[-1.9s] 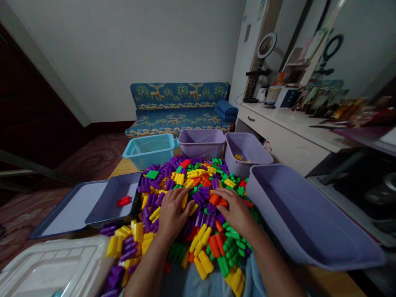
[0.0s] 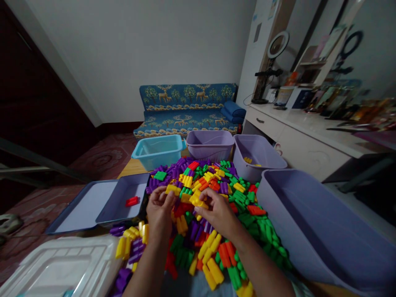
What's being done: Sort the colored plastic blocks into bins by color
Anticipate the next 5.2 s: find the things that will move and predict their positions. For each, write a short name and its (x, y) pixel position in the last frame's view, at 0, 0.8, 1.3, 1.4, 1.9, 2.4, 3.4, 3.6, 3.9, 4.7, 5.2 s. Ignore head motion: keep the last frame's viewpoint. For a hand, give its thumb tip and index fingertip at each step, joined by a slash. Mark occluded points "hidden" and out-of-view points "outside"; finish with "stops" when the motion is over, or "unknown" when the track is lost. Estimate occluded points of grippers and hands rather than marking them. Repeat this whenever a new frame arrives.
bunch of yellow blocks: (197, 200) (198, 200) (216, 187) (224, 177) (250, 157) (254, 163) stops
bunch of green blocks: (160, 176) (160, 176) (160, 176) (160, 176) (160, 176) (160, 176) (160, 176) (162, 175) (164, 175) (182, 190) (183, 196)
left hand: (176, 192)/(168, 190) (193, 201)/(191, 201) (194, 201)/(196, 199) (194, 202)/(197, 199) (194, 202)/(197, 200) (194, 202)/(197, 201) (189, 199)/(193, 196) (169, 181)/(170, 173) (162, 180)/(167, 171) (177, 186)/(184, 187) (179, 191)/(182, 186)
right hand: (197, 209)/(200, 203) (194, 207)/(195, 191) (213, 185)/(213, 180) (223, 175)/(224, 172) (252, 153)/(252, 153) (234, 167)/(233, 165) (242, 208)/(239, 196) (243, 207)/(239, 194) (242, 207)/(236, 195) (233, 196)/(228, 189) (201, 207)/(195, 200)

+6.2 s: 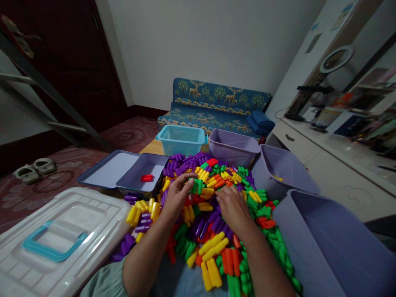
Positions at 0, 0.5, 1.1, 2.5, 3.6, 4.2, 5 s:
bunch of green blocks: (197, 186) (196, 185) (196, 186) (203, 185) (209, 191) (200, 139) (188, 139)
left hand: (195, 180)/(196, 177) (189, 176)/(196, 176) (190, 177)/(197, 177) (203, 188)/(203, 181) (211, 194)/(209, 179) (205, 134)/(198, 144) (184, 130)/(185, 142)
right hand: (219, 197)/(213, 194) (214, 209)/(208, 202) (208, 207)/(210, 204) (202, 205)/(197, 195) (211, 200)/(211, 181) (194, 140)/(198, 138) (189, 138)/(190, 137)

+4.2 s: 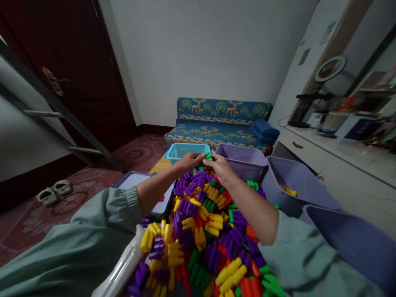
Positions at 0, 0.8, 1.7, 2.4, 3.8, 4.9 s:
bunch of green blocks: (207, 158) (195, 157) hidden hidden hidden hidden
bunch of purple blocks: hidden hidden hidden hidden (241, 217) (229, 215)
left hand: (211, 154)/(206, 163) (191, 149)/(192, 159) (200, 164)/(203, 154) (219, 170)/(227, 167) (217, 248)/(223, 238) (230, 211)/(226, 205)
right hand: (201, 159)/(204, 157) (196, 156)/(196, 154) (217, 162)/(215, 153) (243, 172)/(239, 170) (247, 223)/(238, 211) (229, 215)/(228, 204)

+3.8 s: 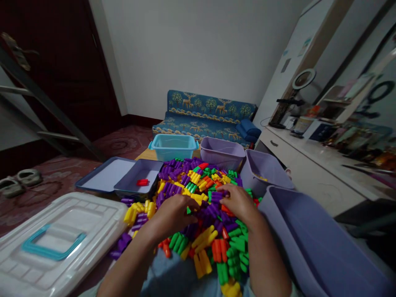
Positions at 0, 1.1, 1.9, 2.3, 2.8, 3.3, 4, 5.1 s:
bunch of purple blocks: (218, 196) (207, 193) (222, 147) hidden hidden hidden hidden hidden
left hand: (195, 218)/(201, 211) (208, 188)/(206, 185) (216, 137)/(221, 141) (207, 171)/(208, 167) (198, 193)/(202, 190) (206, 204)/(204, 197) (201, 199)/(203, 194) (175, 254)/(185, 228)
right hand: (222, 201)/(216, 192) (207, 192)/(207, 185) (226, 142)/(225, 143) (221, 161)/(221, 161) (215, 193)/(214, 189) (215, 199)/(210, 190) (211, 189)/(208, 187) (207, 195)/(204, 190)

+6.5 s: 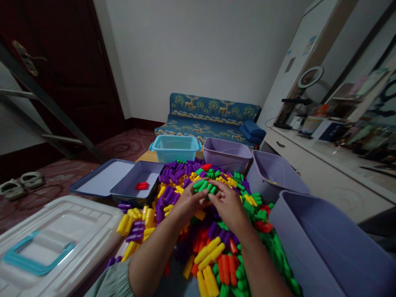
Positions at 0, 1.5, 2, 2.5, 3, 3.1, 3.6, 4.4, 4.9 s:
bunch of green blocks: (205, 187) (198, 182) (202, 186) (210, 187) (209, 188) (209, 188) (211, 187) stops
left hand: (210, 190)/(208, 178) (207, 186)/(204, 184) (208, 187)/(206, 186) (207, 187)/(206, 185) (207, 188)/(208, 187) (206, 188)/(207, 186) (208, 189)/(209, 189) (209, 191)/(209, 191) (201, 186)/(201, 173)
right hand: (211, 193)/(208, 181) (244, 211)/(242, 202) (231, 204)/(232, 204) (215, 193)/(216, 182) (210, 194)/(208, 182) (210, 194)/(207, 183) (211, 194)/(211, 177) (210, 194)/(210, 181) (210, 191)/(210, 183)

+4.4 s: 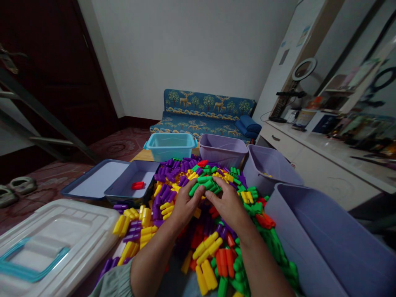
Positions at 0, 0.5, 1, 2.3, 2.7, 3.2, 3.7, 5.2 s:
bunch of green blocks: (207, 185) (210, 184) (200, 178) hidden hidden hidden hidden hidden
small bunch of green blocks: hidden (190, 185) (192, 191) (192, 191) (190, 191) (187, 195) (198, 187) (204, 194)
left hand: (205, 187)/(205, 188) (197, 183)/(197, 170) (196, 194)/(197, 182) (194, 194)/(197, 182) (196, 190)/(194, 176) (187, 199)/(188, 192) (199, 184)/(199, 180) (202, 191)/(199, 186)
right hand: (206, 191)/(206, 177) (206, 188)/(206, 180) (197, 177)/(198, 177) (215, 173)/(216, 171) (216, 195)/(210, 182) (213, 196)/(208, 190) (202, 189)/(204, 182) (207, 199)/(204, 190)

